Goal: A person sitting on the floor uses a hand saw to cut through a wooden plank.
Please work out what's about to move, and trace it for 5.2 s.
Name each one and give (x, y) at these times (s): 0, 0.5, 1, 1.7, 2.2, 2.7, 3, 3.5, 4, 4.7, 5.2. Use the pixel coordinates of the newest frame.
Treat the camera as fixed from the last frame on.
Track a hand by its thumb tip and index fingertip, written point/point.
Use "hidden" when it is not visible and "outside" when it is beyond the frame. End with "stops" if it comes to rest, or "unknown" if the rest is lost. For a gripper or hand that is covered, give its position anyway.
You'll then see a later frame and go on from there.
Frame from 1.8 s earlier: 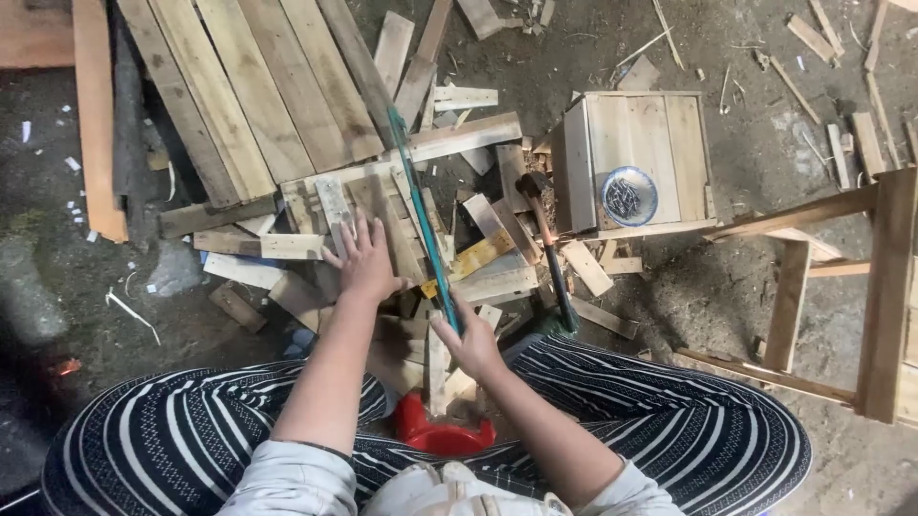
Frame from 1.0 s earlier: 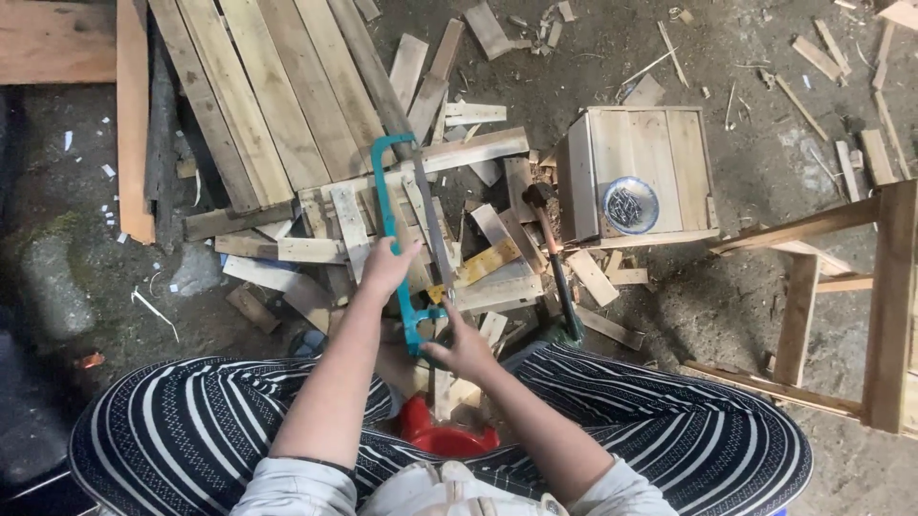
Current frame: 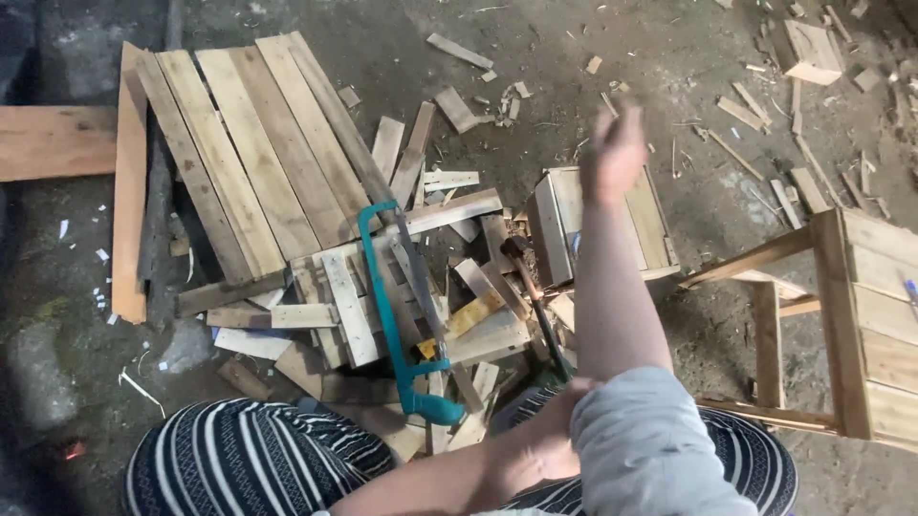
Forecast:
teal hacksaw: (402, 312) (402, 312) (402, 312) (402, 312) (402, 312) (402, 312) (402, 312) (380, 291) (404, 294) (428, 297) (419, 285)
small slatted wooden panel: (379, 297) (379, 297) (379, 297) (379, 297) (379, 297) (379, 297) (379, 297) (349, 290) (351, 293) (353, 284) (351, 278)
left hand: (607, 393)/(599, 415) (655, 386)/(662, 342) (674, 409)/(683, 376) (673, 440)/(702, 419) (701, 466)/(690, 457) (675, 465)/(651, 460) (566, 383)/(541, 392) (344, 287)/(342, 284) (361, 294)/(360, 276) (385, 290)/(366, 263) (383, 284)/(360, 259)
right hand: (597, 117)/(606, 101) (580, 97)/(575, 55) (636, 143)/(641, 129) outside (499, 213)/(483, 183) (469, 295)/(470, 302) (530, 163)/(534, 150) (391, 431)/(381, 361) (420, 386)/(422, 335) (451, 381)/(460, 342) (451, 363)/(447, 338)

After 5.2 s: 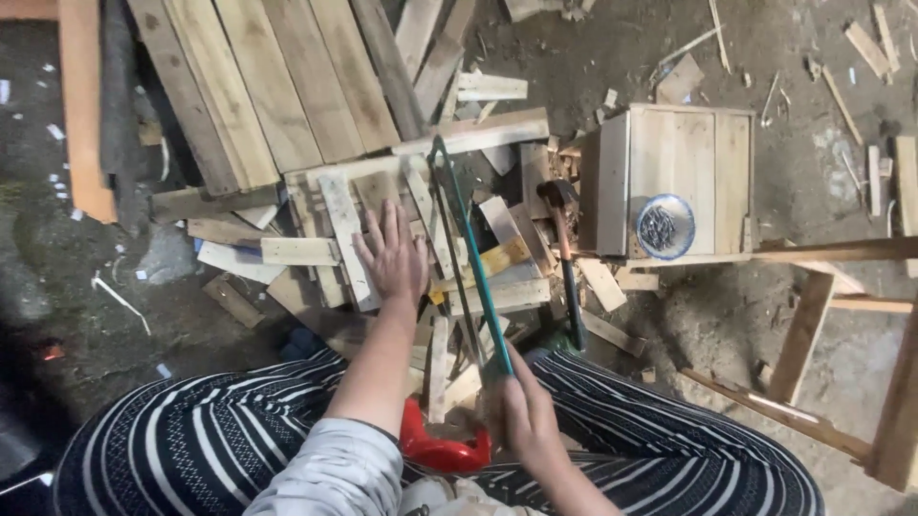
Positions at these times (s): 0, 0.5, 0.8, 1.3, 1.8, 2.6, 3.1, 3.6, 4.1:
teal hacksaw: (472, 265) (459, 233) (483, 281) (485, 284) (473, 236) (498, 273) (487, 264) (454, 203) (448, 199)
small slatted wooden panel: (384, 229) (387, 239) (392, 245) (394, 243) (394, 244) (396, 227) (405, 233) (384, 227) (385, 227)
left hand: (421, 243)/(399, 209) (421, 249)/(400, 216) (425, 252)/(405, 216) (426, 249)/(409, 211) (426, 247)/(413, 216) (426, 246)/(422, 211) (428, 252)/(421, 214) (420, 234)/(404, 207) (420, 237)/(406, 210)
right hand: (506, 380)/(500, 341) (490, 328)/(479, 303) (522, 383)/(509, 353) (519, 391)/(510, 359) (498, 335)/(488, 310) (533, 393)/(524, 359) (506, 374)/(498, 348) (476, 307)/(475, 284) (467, 304)/(464, 283)

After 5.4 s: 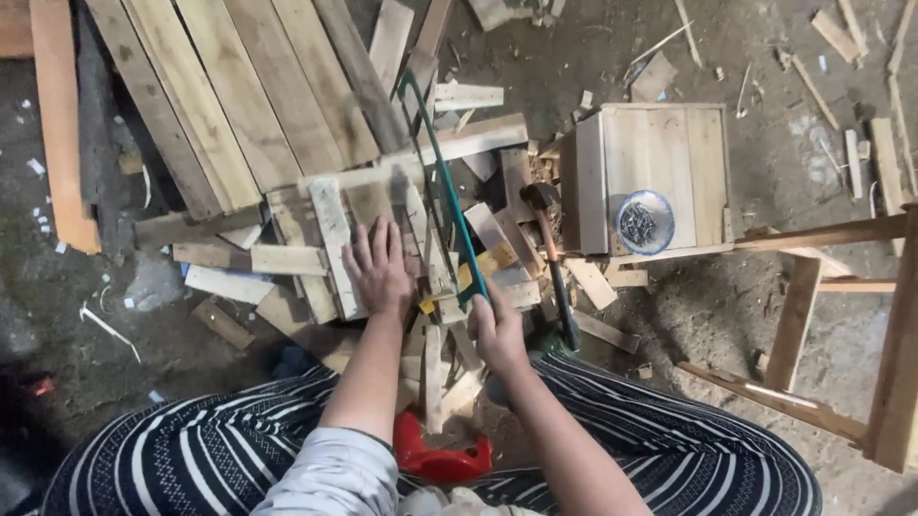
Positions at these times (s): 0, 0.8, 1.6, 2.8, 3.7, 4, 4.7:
teal hacksaw: (443, 193) (422, 186) (464, 286) (438, 227) (459, 264) (449, 223) (466, 278)
right hand: (481, 296)/(481, 275) (450, 279)/(456, 257) (505, 401)/(502, 364) (467, 326)/(468, 300) (498, 358)/(490, 334) (486, 314)/(479, 297) (493, 374)/(492, 338)

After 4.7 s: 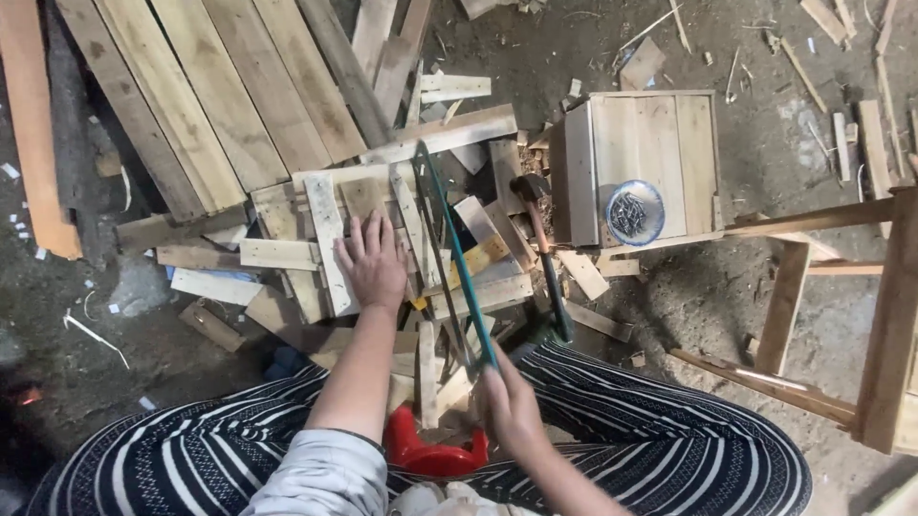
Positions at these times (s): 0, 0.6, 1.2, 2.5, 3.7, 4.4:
teal hacksaw: (456, 265) (467, 273) (466, 279) (465, 264) (439, 227) (431, 208)
small slatted wooden panel: (367, 238) (373, 238) (375, 241) (385, 245) (364, 237) (360, 235)
left hand: (404, 245)/(386, 217) (406, 245)/(393, 216) (404, 245)/(394, 218) (416, 247)/(404, 228) (399, 243)/(384, 225) (398, 248)/(380, 222)
right hand: (486, 360)/(485, 325) (504, 375)/(500, 348) (497, 368)/(491, 344) (493, 347)/(492, 324) (469, 323)/(465, 298) (458, 302)/(443, 301)

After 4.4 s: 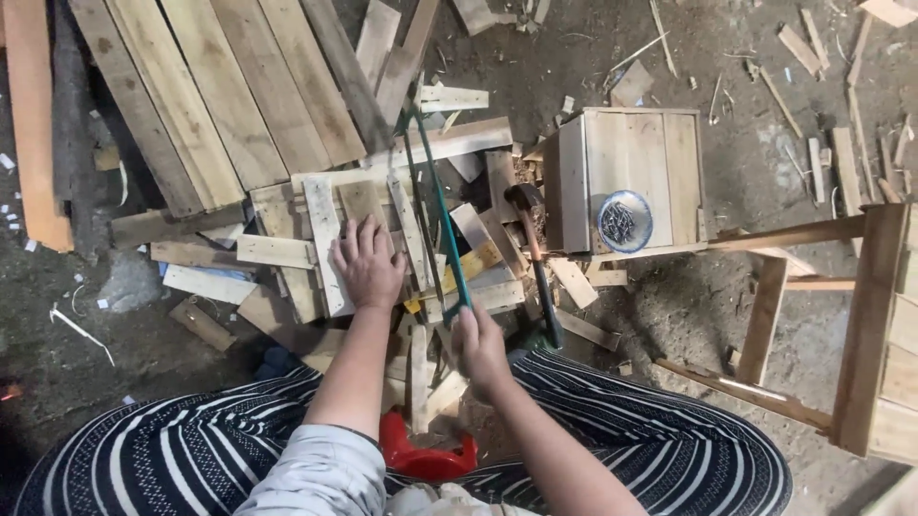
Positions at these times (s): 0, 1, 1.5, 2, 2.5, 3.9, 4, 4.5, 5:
teal hacksaw: (438, 218) (435, 211) (451, 251) (451, 230) (468, 247) (455, 298) (456, 302) (459, 267) (527, 346)
small slatted wooden panel: (363, 241) (365, 238) (366, 239) (378, 240) (379, 242) (384, 275) (381, 277) (384, 271) (380, 269)
left hand: (399, 256)/(384, 229) (399, 254)/(386, 229) (401, 253)/(387, 228) (351, 222)/(317, 215) (323, 204)/(291, 208) (376, 269)/(373, 250) (373, 265)/(374, 268) (397, 276)/(384, 270) (387, 253)/(368, 240)
right hand: (460, 312)/(444, 310) (459, 307)/(457, 290) (482, 350)/(476, 325) (484, 305)/(477, 287) (515, 339)/(493, 318) (510, 431)/(502, 386) (511, 433)/(499, 386) (503, 396)/(491, 358) (584, 490)/(560, 433)

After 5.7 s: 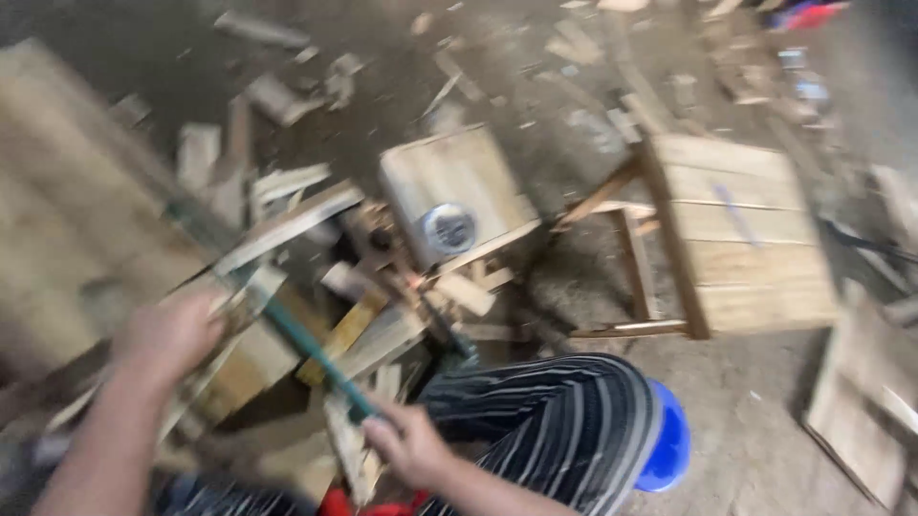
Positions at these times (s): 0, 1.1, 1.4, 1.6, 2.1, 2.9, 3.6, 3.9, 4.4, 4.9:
teal hacksaw: (280, 318) (297, 347) (326, 374) (320, 364) (263, 317) (221, 274) (231, 278) (245, 292) (248, 305) (241, 313)
small slatted wooden panel: (208, 351) (161, 357) (206, 357) (210, 359) (217, 351) (209, 350) stops
left hand: (214, 327)/(210, 318) (210, 298)/(221, 306) (260, 363)/(251, 338) (275, 377)/(269, 349) (262, 377)/(209, 333) (231, 381)/(216, 329) (231, 375)/(211, 329) (236, 380)/(207, 326) (265, 377)/(211, 327) (250, 365)/(216, 323)
right hand: (372, 428)/(356, 395) (391, 462)/(374, 417) (408, 462)/(396, 431) (402, 454)/(393, 421) (327, 392)/(322, 372) (264, 346)/(272, 324) (276, 350)/(281, 329) (299, 366)/(297, 353) (299, 382)/(293, 382) (277, 387)/(287, 363)

